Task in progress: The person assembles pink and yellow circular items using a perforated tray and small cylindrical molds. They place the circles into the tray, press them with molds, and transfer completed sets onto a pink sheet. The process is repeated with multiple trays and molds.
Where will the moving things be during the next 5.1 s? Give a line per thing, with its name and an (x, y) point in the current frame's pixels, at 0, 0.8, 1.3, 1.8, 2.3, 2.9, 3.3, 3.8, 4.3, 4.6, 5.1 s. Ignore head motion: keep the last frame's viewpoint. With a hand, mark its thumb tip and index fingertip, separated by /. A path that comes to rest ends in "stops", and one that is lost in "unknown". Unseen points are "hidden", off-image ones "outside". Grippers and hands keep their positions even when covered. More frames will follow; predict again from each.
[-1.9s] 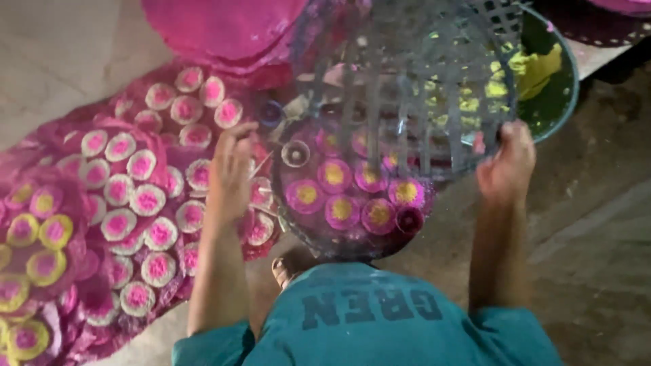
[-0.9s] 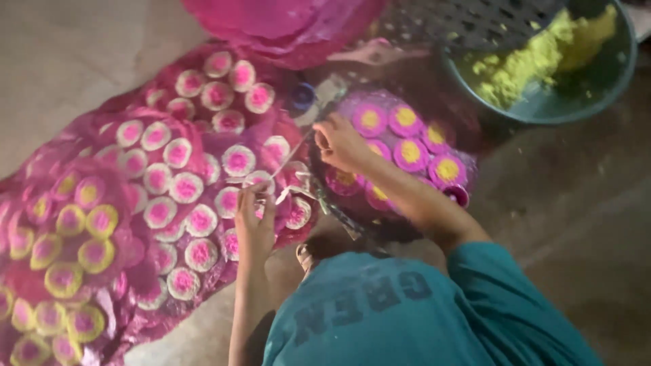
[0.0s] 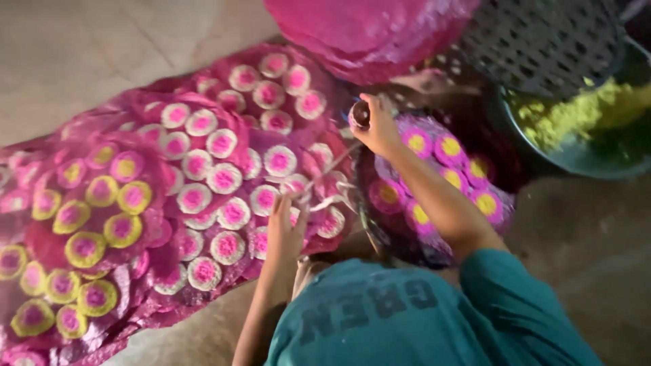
dark woven tray with green strings: (402, 244) (402, 244) (402, 244) (402, 244) (402, 244) (410, 197) (409, 207) (552, 93) (551, 67) stops
pink sheet of pink rounds with yellow centres: (439, 183) (439, 183) (428, 194) (299, 162) (122, 180) (132, 178) stops
small clear brownish cup: (360, 114) (341, 109) stops
small blue cup: hidden hidden hidden hidden hidden hidden hidden (425, 146) (425, 146) (441, 142) (463, 199)
small blue cup: hidden hidden hidden hidden hidden hidden hidden (519, 189) (519, 189) (519, 189) (461, 200)
small blue cup: hidden hidden hidden hidden hidden hidden hidden (399, 247) (407, 237) (401, 238) (389, 232)
left hand: (305, 207)/(301, 194) (376, 176)/(370, 160) (374, 164)/(366, 158) (205, 153)/(201, 137) (19, 221)/(21, 209) (338, 191)/(332, 177) (330, 178)/(326, 170) (352, 185)/(351, 172) (398, 237)/(384, 208) (401, 256)/(402, 220) (387, 249)/(384, 204)
right hand: (355, 128)/(365, 97) (518, 200)/(535, 191) (512, 193)/(512, 192) (354, 112)/(364, 116) (300, 154)/(300, 140) (486, 229)/(500, 227) (494, 237)/(492, 234) (639, 163)/(648, 150) (436, 138)/(445, 123) (407, 150)/(420, 122) (446, 203)/(455, 179)

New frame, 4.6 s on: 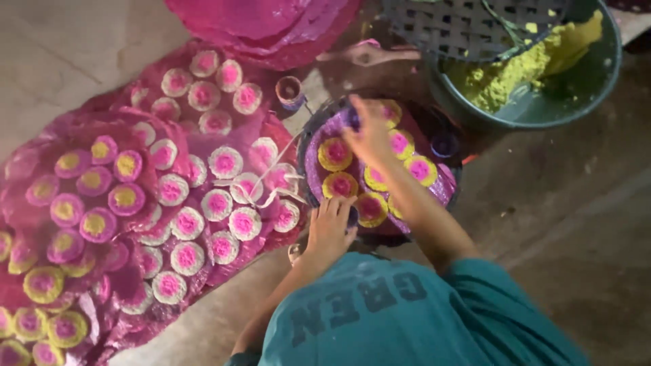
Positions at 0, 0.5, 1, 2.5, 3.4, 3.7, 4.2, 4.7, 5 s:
dark woven tray with bluish rim: (392, 234) (392, 234) (392, 234) (392, 234) (392, 234) (392, 234) (392, 234) (366, 191) (374, 204)
pink sheet of yellow rounds with pink centres: (378, 168) (378, 168) (378, 168) (374, 180) (231, 180) (78, 282) (95, 271) stops
small blue cup: (351, 117) (376, 171) (239, 137) hidden hidden hidden hidden hidden hidden
small blue cup: (444, 145) (397, 170) (287, 119) hidden hidden hidden hidden hidden hidden
small blue cup: (349, 216) (336, 211) (283, 116) (271, 96) stops
left hand: (356, 232)/(352, 197) (342, 227)/(332, 184) (292, 223)/(239, 197) (309, 161)/(309, 152) (157, 199)/(152, 191) outside (241, 210)/(232, 194) (292, 175)/(284, 162) (267, 171)/(267, 166)
right hand: (352, 127)/(359, 97) (393, 174)/(398, 150) (291, 130)/(293, 96) (449, 174)/(457, 165) (298, 133)/(307, 132) (198, 210)/(201, 201) (441, 187)/(456, 182) (440, 214)/(447, 208) (490, 212)/(486, 214)

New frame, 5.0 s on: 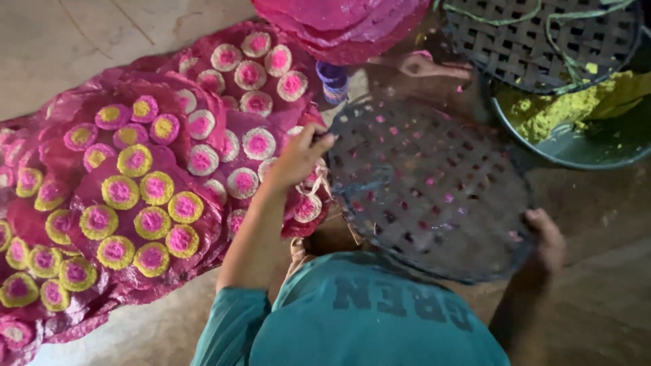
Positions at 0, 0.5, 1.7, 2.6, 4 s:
dark woven tray with bluish rim: (427, 188) (514, 102) (628, 70) outside (539, 13)
small blue cup: hidden (355, 130) (355, 130) (355, 130) (364, 183)
small blue cup: hidden (383, 224) (383, 224) hidden (356, 184)
small orange cup: hidden (471, 175) (471, 175) (471, 175) (375, 182)
left hand: (327, 141)/(325, 138) (288, 172)/(292, 165) (470, 106)/(471, 72) (553, 191)/(568, 173) (354, 201)/(351, 151)
right hand: (534, 215)/(528, 217) (543, 165)/(539, 173) (628, 168)/(616, 165) (645, 47)/(642, 30) (367, 200)/(367, 166)

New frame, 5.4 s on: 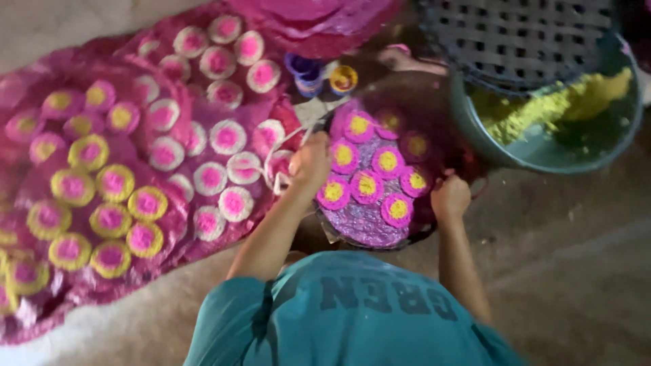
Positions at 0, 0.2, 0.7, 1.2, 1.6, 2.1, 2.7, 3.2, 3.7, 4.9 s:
dark woven tray with white and red strings: (376, 244) (376, 244) (376, 244) (376, 244) (376, 244) (376, 244) (376, 244) (376, 244) (376, 244) (503, 257)
pink sheet of pink rounds with yellow centres: (374, 171) (382, 171) (275, 154) (175, 186) (164, 186) stops
small blue cup: (303, 67) (303, 67) (303, 67) (303, 67) (303, 67) (303, 67) (303, 67) (301, 92) (300, 95) (506, 142)
small orange cup: (343, 78) (343, 78) (343, 78) (343, 78) (343, 78) (343, 78) (341, 93) (309, 83) (301, 79) (499, 126)
stack of small blue cups: (308, 80) (308, 80) (308, 80) (308, 80) (308, 80) (308, 80) (308, 80) (303, 104) (300, 102) (512, 153)
left hand: (328, 150)/(325, 144) (339, 146)/(337, 140) (159, 144)/(164, 138) (98, 235)/(88, 227) (183, 277)/(191, 278) (167, 281)/(147, 282) (296, 114)/(254, 78) (308, 105)/(282, 74) (303, 94)/(287, 71) (529, 182)/(520, 144)
right hand: (440, 179)/(446, 174) (444, 176)/(447, 169) (320, 131)/(325, 132) (319, 176)/(320, 164) (336, 193)/(337, 190) (350, 161)/(349, 154) (329, 105)/(340, 75) (296, 98)/(307, 59) (293, 104)/(310, 60) (586, 316)/(571, 304)

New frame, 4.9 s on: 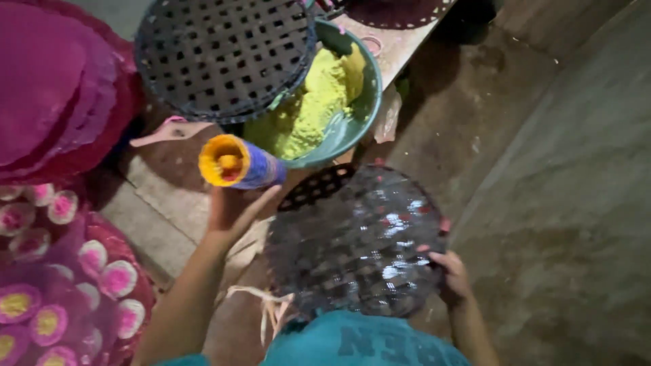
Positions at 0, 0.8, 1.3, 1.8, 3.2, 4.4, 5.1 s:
dark woven tray with white and red strings: (356, 242) (574, 87) (562, 17) (562, 4) (428, 42) (390, 3) outside
small blue cup: (249, 167) (348, 69) (304, 55) (302, 48) stops
small orange cup: (225, 161) (342, 56) (299, 40) (296, 32) stops
stack of small blue cups: (264, 171) (352, 72) (309, 58) stops
left hand: (276, 192)/(258, 164) (363, 72)/(333, 62) (317, 59)/(284, 54) (388, 27)/(380, 19) outside (325, 29)/(315, 33) (341, 59)/(327, 52)
right hand: (437, 257)/(425, 252) (640, 141)/(633, 133) (636, 47)/(620, 48) (642, 11)/(620, 18) (483, 17)/(474, 21) outside (422, 14)/(414, 11)

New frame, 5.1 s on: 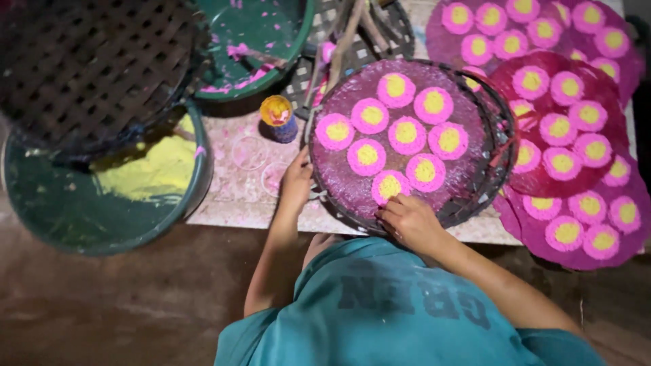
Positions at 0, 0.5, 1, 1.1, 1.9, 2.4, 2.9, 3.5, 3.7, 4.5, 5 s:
dark woven tray with bluish rim: (97, 63) (97, 63) (97, 63) (97, 63) (97, 63) (97, 63) (97, 63) (97, 63) (116, 58) (69, 38) (280, 76)
dark woven tray with white and red strings: (407, 150) (366, 144) stops
small blue cup: (282, 123) (286, 117) (291, 112) (288, 113) (308, 181) (309, 187) stops
small orange cup: (276, 110) (281, 104) (284, 103) (281, 104) (329, 83) (436, 101) (434, 154) stops
stack of small blue cups: (285, 130) (288, 124) (295, 117) (293, 117) (249, 107) (249, 107) (258, 104) (256, 120) (256, 120) (256, 120) hidden
left hand: (309, 165)/(309, 145) (294, 137)/(267, 118) (297, 116)/(269, 87) (296, 115)/(266, 86) (315, 199)/(301, 145) (243, 130)/(219, 96) (271, 120)/(244, 82) (77, 128)/(42, 140) (88, 117)/(60, 133) (3, 79)/outside (154, 108)/(135, 98)
right hand: (381, 224)/(376, 214) (387, 215)/(387, 195) (401, 195)/(399, 185) (404, 190)/(402, 178) (340, 78)/(344, 78) (452, 95)/(452, 88) (477, 145)/(481, 133) (458, 129)/(455, 124) (450, 127)/(444, 121) (445, 136)/(442, 134) (447, 145)/(448, 103)

